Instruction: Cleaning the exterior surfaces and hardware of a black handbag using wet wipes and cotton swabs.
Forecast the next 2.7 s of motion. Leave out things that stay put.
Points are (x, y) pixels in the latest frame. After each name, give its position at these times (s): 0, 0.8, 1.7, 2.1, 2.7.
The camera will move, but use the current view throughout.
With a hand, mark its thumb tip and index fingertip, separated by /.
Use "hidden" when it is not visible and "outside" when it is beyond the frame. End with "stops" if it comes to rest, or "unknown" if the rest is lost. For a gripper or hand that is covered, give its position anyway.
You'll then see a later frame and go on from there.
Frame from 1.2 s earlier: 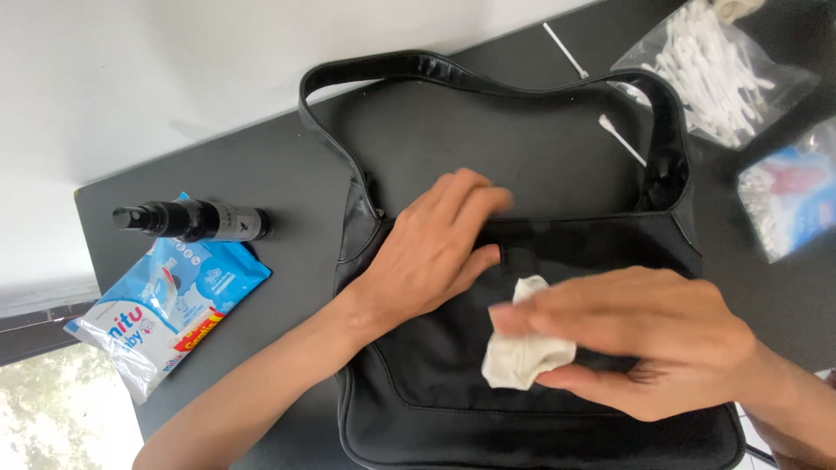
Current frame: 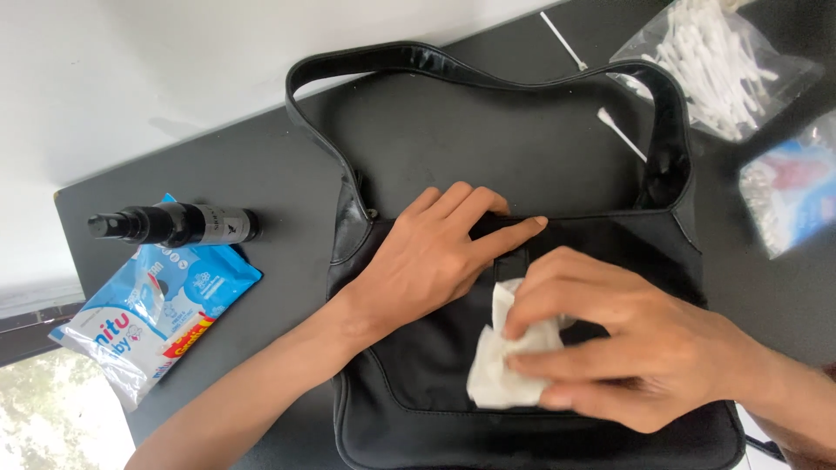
crumpled white wet wipe: (512, 352) (551, 356) (539, 282) (568, 351) (556, 275)
black handbag closure strap with silver buckle: (511, 270) (511, 270) (506, 229) (494, 327) (494, 327)
left hand: (485, 222)/(538, 218) (494, 228)/(534, 219) (514, 238)/(529, 217) (474, 242)/(532, 249) (473, 237)/(515, 265)
right hand: (547, 399)/(512, 375) (536, 419)/(561, 433) (547, 278)/(546, 272) (560, 342)/(568, 352) (570, 271)/(588, 294)

